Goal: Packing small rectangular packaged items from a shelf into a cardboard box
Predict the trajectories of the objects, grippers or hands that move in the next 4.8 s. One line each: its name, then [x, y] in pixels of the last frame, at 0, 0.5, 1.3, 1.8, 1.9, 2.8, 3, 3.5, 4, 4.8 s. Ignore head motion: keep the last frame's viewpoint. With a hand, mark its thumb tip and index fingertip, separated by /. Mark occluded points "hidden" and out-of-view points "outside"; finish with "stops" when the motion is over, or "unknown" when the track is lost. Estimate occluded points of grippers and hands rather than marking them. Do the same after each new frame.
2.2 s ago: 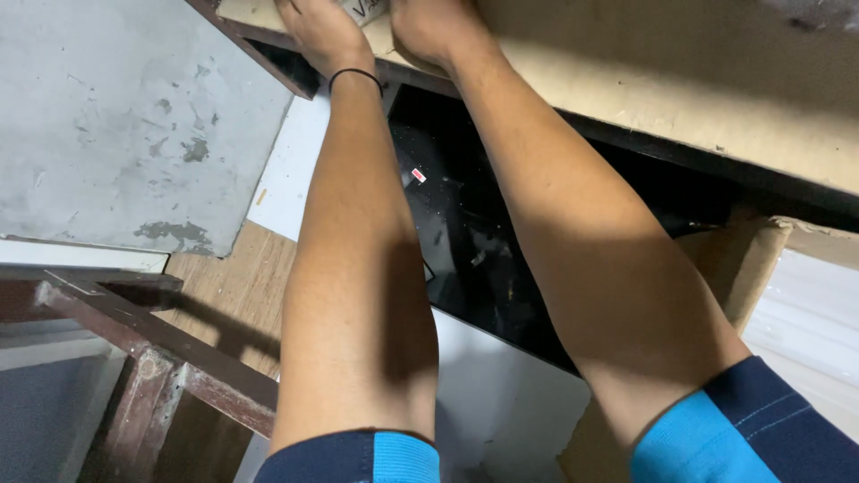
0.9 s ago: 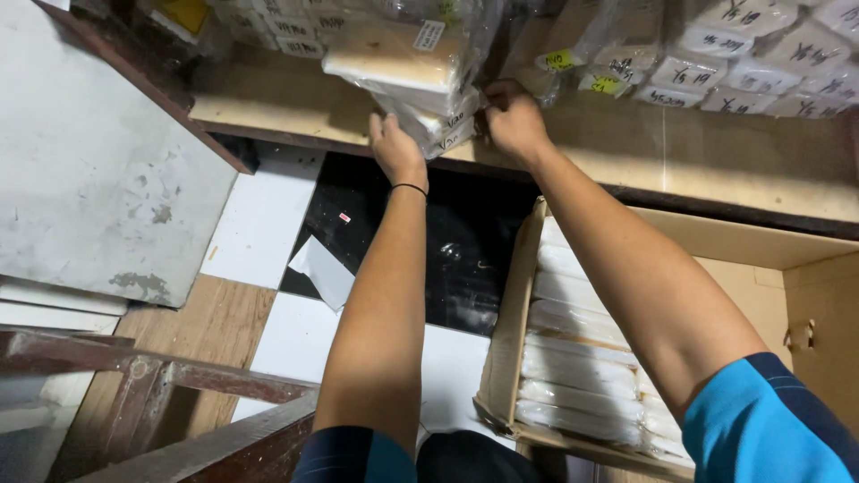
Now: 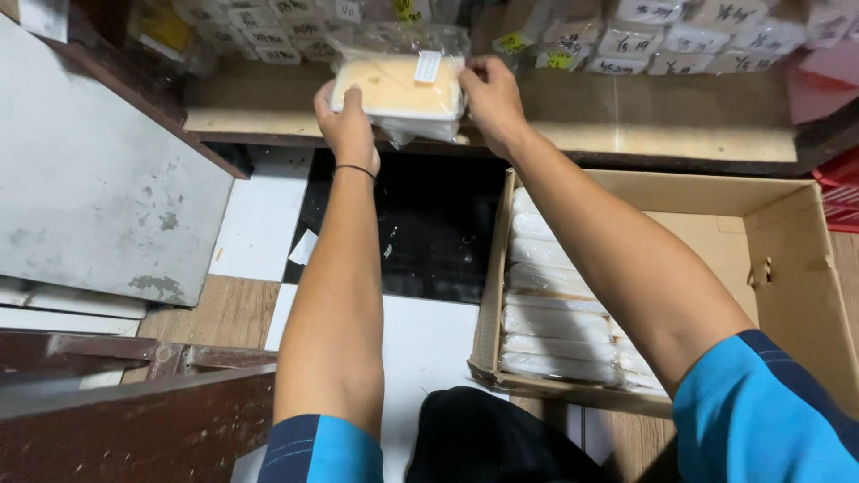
tan pack in loose plastic wrap: [399, 91] [569, 289] [621, 441] [633, 450] [642, 453] outside outside outside outside outside
left hand: [354, 94]/[339, 79] [544, 280]/[479, 256] [635, 443]/[582, 374] [668, 451]/[588, 369] [675, 482]/[584, 395] outside/[650, 459] outside outside outside outside
right hand: [464, 73]/[468, 66] [646, 318]/[656, 302] [666, 447]/[654, 413] [659, 459]/[663, 411] [664, 461]/[672, 411] outside/[712, 452] outside outside outside outside

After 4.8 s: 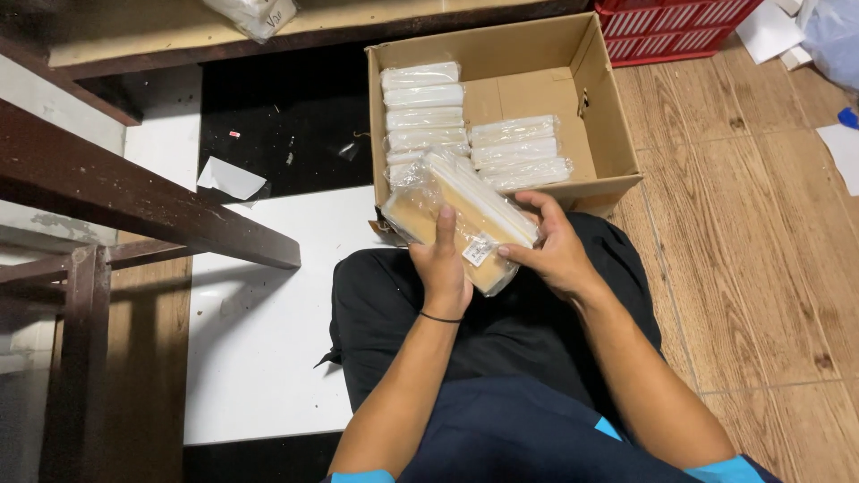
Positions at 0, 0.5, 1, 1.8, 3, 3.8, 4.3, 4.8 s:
tan pack in loose plastic wrap: [459, 221] [493, 192] [519, 190] [530, 83] [510, 107] [505, 113] [501, 103] [501, 103]
left hand: [455, 209]/[429, 205] [510, 167]/[442, 137] [550, 162]/[481, 106] [513, 84]/[505, 12] [501, 90]/[490, 71] [510, 105]/[499, 76] [432, 177]/[424, 163] [423, 181]/[421, 182]
right hand: [498, 251]/[517, 193] [529, 226]/[554, 189] [555, 222]/[586, 186] [594, 84]/[589, 13] [544, 93]/[540, 54] [524, 87]/[522, 71] [500, 167]/[500, 156] [497, 169]/[498, 162]

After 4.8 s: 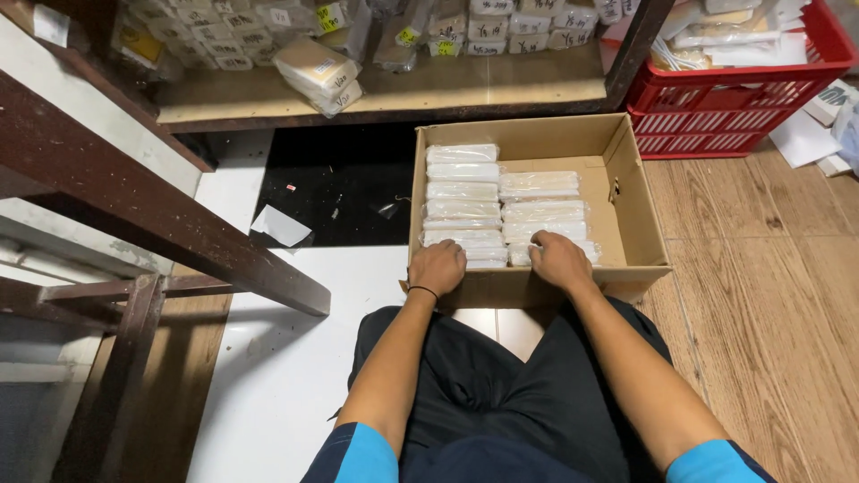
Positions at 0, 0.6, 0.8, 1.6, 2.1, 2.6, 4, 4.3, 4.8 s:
tan and white V20 pack: [315, 66] [315, 66] [315, 66] [294, 40] [332, 64] [442, 175] [500, 310] [480, 308] [471, 312]
left hand: [461, 252]/[459, 252] [465, 252]/[459, 240] [451, 226]/[445, 210] [307, 48]/[285, 52] [314, 68]/[304, 71] [429, 212]/[414, 203] [478, 323]/[457, 281] [500, 335]/[456, 282] [474, 346]/[461, 302]
right hand: [533, 250]/[535, 243] [536, 247]/[543, 237] [525, 222]/[532, 218] [315, 40]/[323, 36] [344, 67]/[356, 60] [458, 202]/[474, 187] [531, 362]/[553, 331] [488, 380]/[520, 340] [522, 335]/[508, 314]

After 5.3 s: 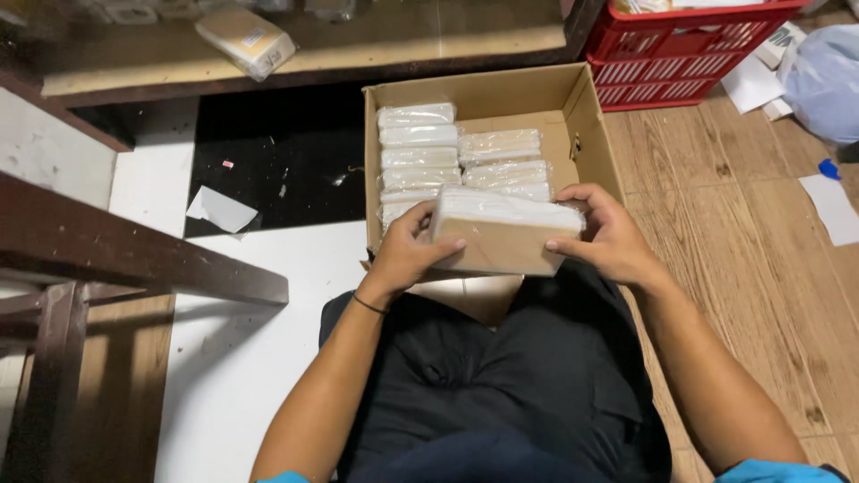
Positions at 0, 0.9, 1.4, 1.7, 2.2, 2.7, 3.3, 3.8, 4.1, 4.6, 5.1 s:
tan and white V20 pack: [505, 232] [494, 118] [492, 127] [497, 122] stops
tan and white V20 pack: [246, 40] [246, 40] [246, 40] [246, 40] [246, 40] [246, 40] [246, 40] [246, 40] [246, 40] [226, 36] [280, 68]
left hand: [464, 249]/[450, 207] [466, 112]/[462, 93] [467, 113]/[459, 94] [463, 153]/[447, 133] [422, 213]/[414, 193] [412, 219]/[412, 208] [413, 222]/[415, 211] [381, 194]/[378, 178] [266, 95]/[247, 86] [241, 35]/[206, 41] [245, 58]/[240, 77]
right hand: [550, 251]/[559, 196] [524, 113]/[522, 86] [519, 117]/[515, 95] [521, 143]/[530, 118] [506, 215]/[510, 202] [501, 214]/[508, 205] [502, 217]/[509, 208] [466, 198]/[469, 189] [338, 91]/[340, 81] [252, 32]/[253, 18] [272, 63]/[294, 56]

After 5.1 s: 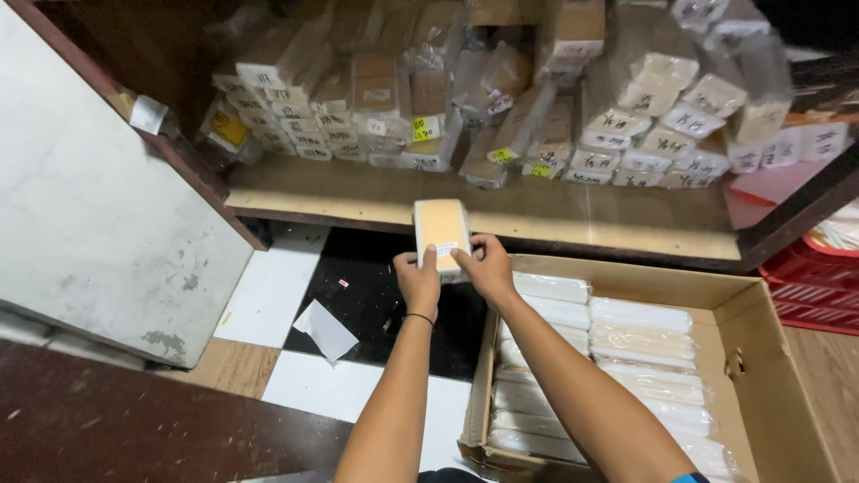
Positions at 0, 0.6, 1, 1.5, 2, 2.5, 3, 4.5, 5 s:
tan and white V20 pack: [442, 237] [582, 398] outside outside outside outside outside [676, 288] [669, 290]
left hand: [430, 246]/[415, 255] [571, 462]/[532, 423] outside outside outside outside outside [637, 295]/[638, 268] [629, 296]/[631, 275]
right hand: [452, 253]/[470, 246] [618, 448]/[639, 413] outside outside outside outside outside [713, 303]/[717, 297] [710, 306]/[712, 304]

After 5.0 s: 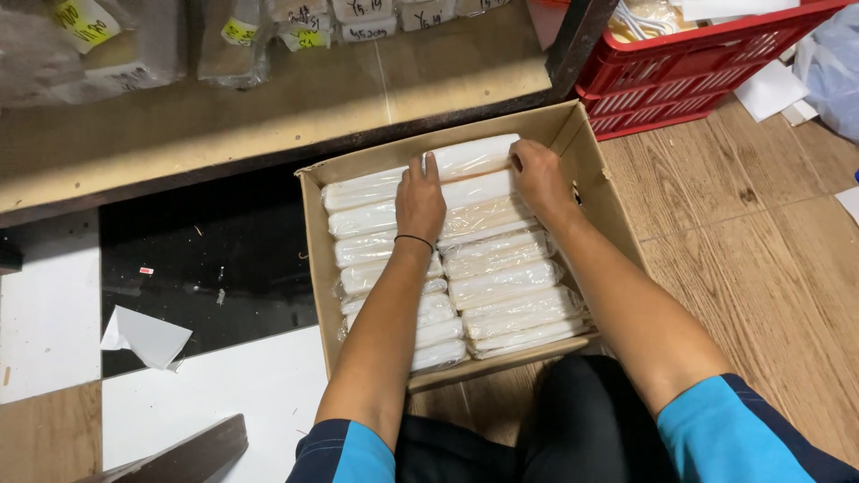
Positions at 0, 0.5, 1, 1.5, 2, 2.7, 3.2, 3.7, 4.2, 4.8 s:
left hand: [432, 180]/[429, 155] [469, 196]/[451, 170] [483, 217]/[459, 186] [452, 344]/[434, 308] [426, 366]/[420, 349] [423, 376]/[417, 358] [422, 377]/[416, 358] [424, 352]/[416, 338] [402, 270]/[391, 243] outside
right hand: [514, 161]/[514, 159] [507, 176]/[505, 173] [521, 200]/[516, 192] [523, 336]/[523, 315] [527, 339]/[535, 325] [528, 338]/[536, 325] [528, 338]/[537, 326] [523, 325]/[531, 314] [503, 266]/[510, 251] outside

